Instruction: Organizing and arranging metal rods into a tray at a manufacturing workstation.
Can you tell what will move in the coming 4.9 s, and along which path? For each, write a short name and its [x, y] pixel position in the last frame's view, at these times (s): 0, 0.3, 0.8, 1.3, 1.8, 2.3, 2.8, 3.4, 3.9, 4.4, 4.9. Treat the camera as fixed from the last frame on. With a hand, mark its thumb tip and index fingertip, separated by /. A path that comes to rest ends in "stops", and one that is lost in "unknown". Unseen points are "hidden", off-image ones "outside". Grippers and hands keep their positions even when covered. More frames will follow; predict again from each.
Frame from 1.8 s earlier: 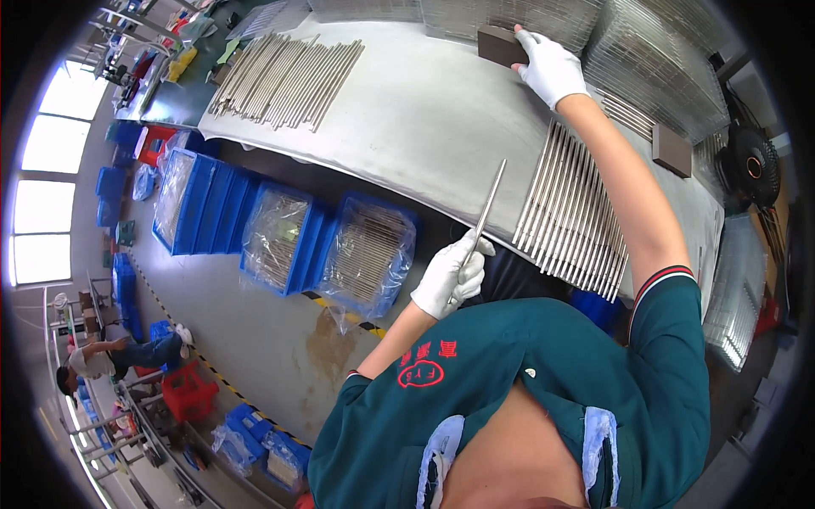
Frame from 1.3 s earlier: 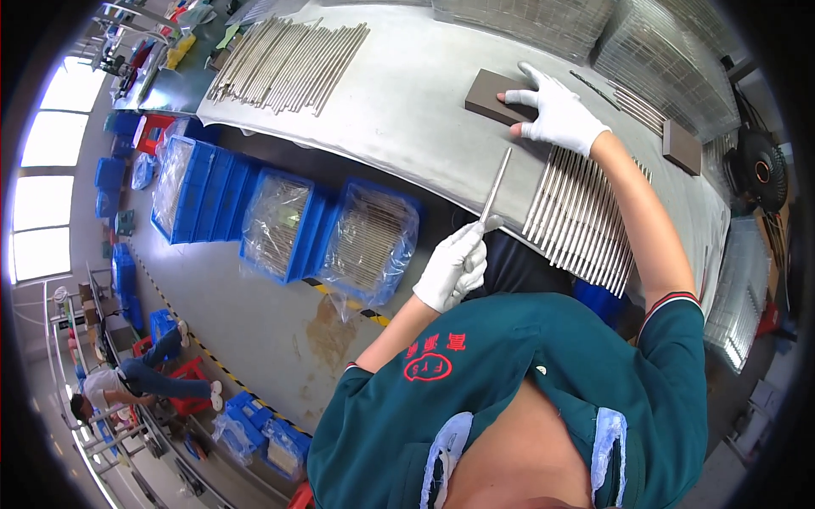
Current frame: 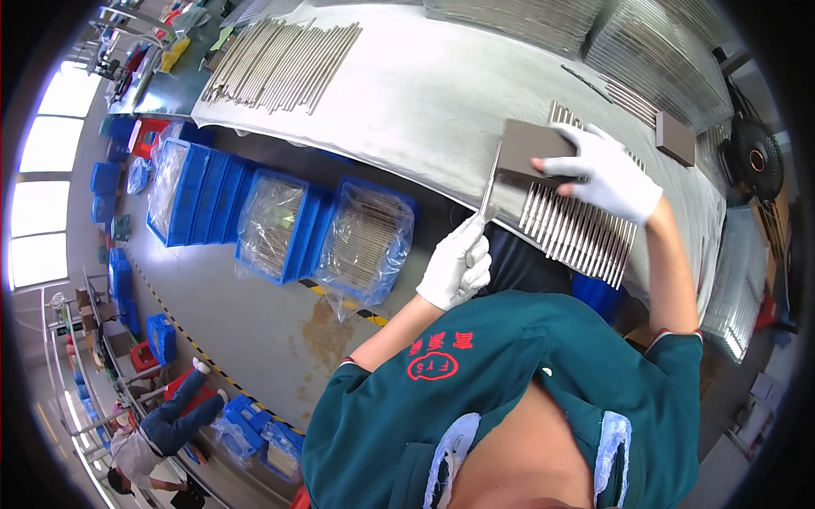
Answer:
brown sanding block: [537, 151] [522, 154] [471, 140] [507, 148] [504, 145] [487, 144] [536, 154] [520, 150] [541, 145] [541, 103] [526, 60]
metal rod: [489, 188] [490, 193] [475, 201] [491, 200] [488, 202] [483, 206] [485, 195] [482, 203] [484, 193] [484, 187] [488, 212]
left hand: [480, 222]/[496, 212] [465, 224]/[490, 213] [445, 216]/[475, 213] [467, 215]/[493, 219] [471, 218]/[494, 221] [468, 217]/[489, 224] [471, 217]/[489, 224] [471, 219]/[487, 226] [470, 217]/[491, 227] [468, 214]/[485, 223] [492, 199]/[511, 219]
right hand: [558, 187]/[533, 164] [534, 191]/[509, 169] [499, 177]/[474, 158] [532, 176]/[509, 152] [537, 179]/[513, 159] [522, 176]/[497, 158] [563, 185]/[539, 163] [546, 185]/[521, 162] [564, 185]/[542, 160] [563, 137]/[544, 104] [515, 152]/[495, 116]

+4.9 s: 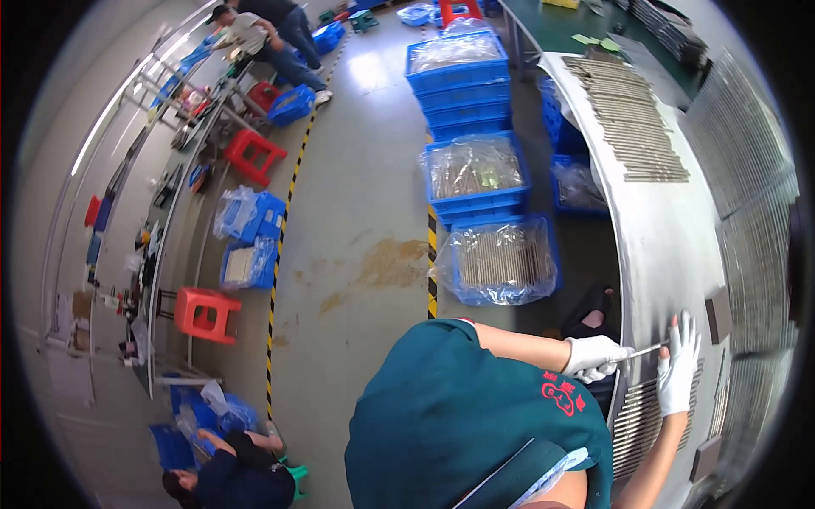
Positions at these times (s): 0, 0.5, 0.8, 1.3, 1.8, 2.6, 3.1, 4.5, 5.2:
metal rod: [635, 354] [676, 343] [681, 355] [669, 367] stops
left hand: [632, 350]/[623, 372] [664, 347]/[659, 339] [661, 357]/[659, 351] [648, 402]/[658, 376] [611, 412]/[662, 378] [611, 414]/[664, 379] unknown
right hand: [666, 345]/[680, 316] [687, 365]/[701, 344] [693, 363]/[707, 345] [737, 355]/[728, 333] [739, 371]/[727, 341] [739, 384]/[729, 351] [741, 399]/[734, 365] [692, 446]/[712, 425] [686, 439]/[703, 419]

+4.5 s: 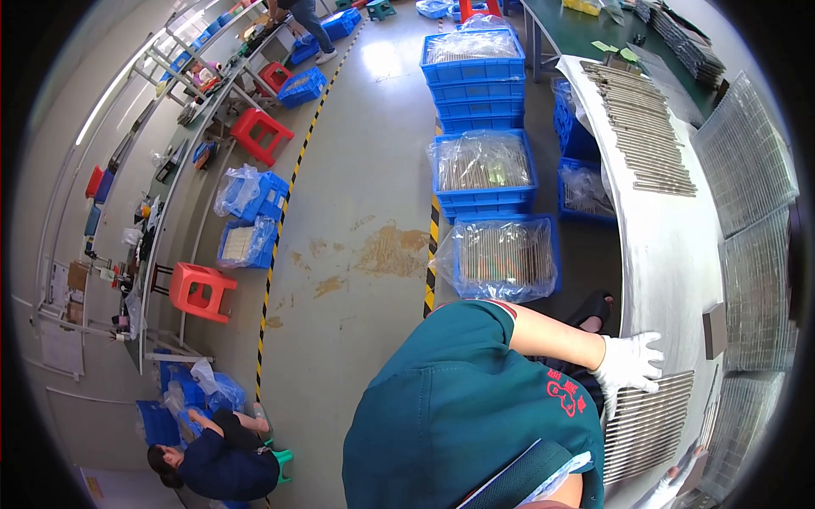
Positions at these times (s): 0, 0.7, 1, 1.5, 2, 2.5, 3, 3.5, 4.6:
left hand: [603, 418]/[655, 390] [602, 419]/[655, 389] [606, 414]/[655, 386] [607, 414]/[657, 388] [604, 417]/[654, 390] [604, 417]/[654, 389] [605, 414]/[655, 387] [670, 62]/[621, 15] [703, 63]/[690, 17]
right hand: [675, 460]/[697, 441] [670, 453]/[688, 435] [676, 447]/[695, 430] [675, 457]/[694, 440] [671, 458]/[692, 440] [669, 459]/[691, 443] [663, 455]/[685, 441] [659, 450]/[679, 442] [675, 454]/[695, 445]

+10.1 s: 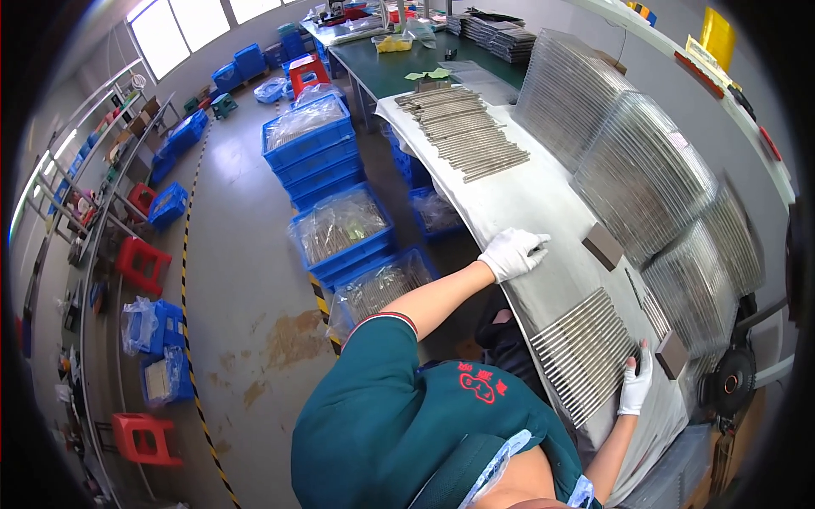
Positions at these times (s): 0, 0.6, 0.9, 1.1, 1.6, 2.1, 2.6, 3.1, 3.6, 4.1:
left hand: [544, 253]/[547, 239] [545, 253]/[546, 239] [545, 252]/[547, 239] [545, 253]/[546, 239] [544, 253]/[546, 239] [544, 253]/[546, 239] [541, 249]/[542, 237] [531, 271]/[534, 255] [593, 320]/[605, 302] [611, 326]/[616, 313]

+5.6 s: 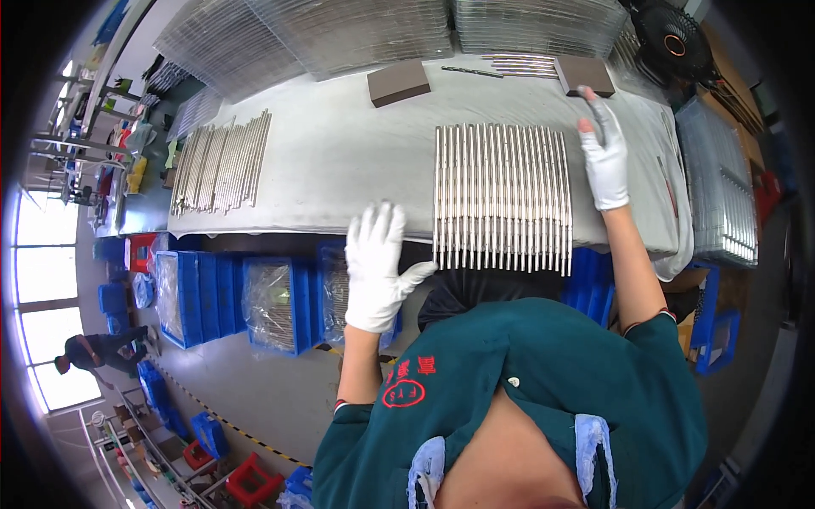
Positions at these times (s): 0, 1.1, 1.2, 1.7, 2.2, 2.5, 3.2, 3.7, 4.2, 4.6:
brown sanding block: [399, 83] [399, 83] [399, 83] [399, 83] [399, 83] [394, 83] [536, 100] [594, 159] [601, 163] [572, 178]
left hand: [438, 264]/[399, 208] [450, 274]/[410, 213] [439, 278]/[397, 220] [450, 279]/[410, 219] [474, 274]/[441, 207] [475, 273]/[443, 208] [477, 266]/[445, 206] [553, 268]/[568, 226] [559, 278]/[569, 237] [562, 278]/[569, 238]
right hand: [580, 119]/[587, 94] [595, 244]/[601, 177] [561, 292]/[570, 203] [543, 283]/[558, 213] [501, 142]/[501, 90] [410, 101]/[396, 60] [543, 128]/[551, 75] [601, 160]/[618, 134] [608, 182]/[612, 143] [593, 195]/[575, 156]

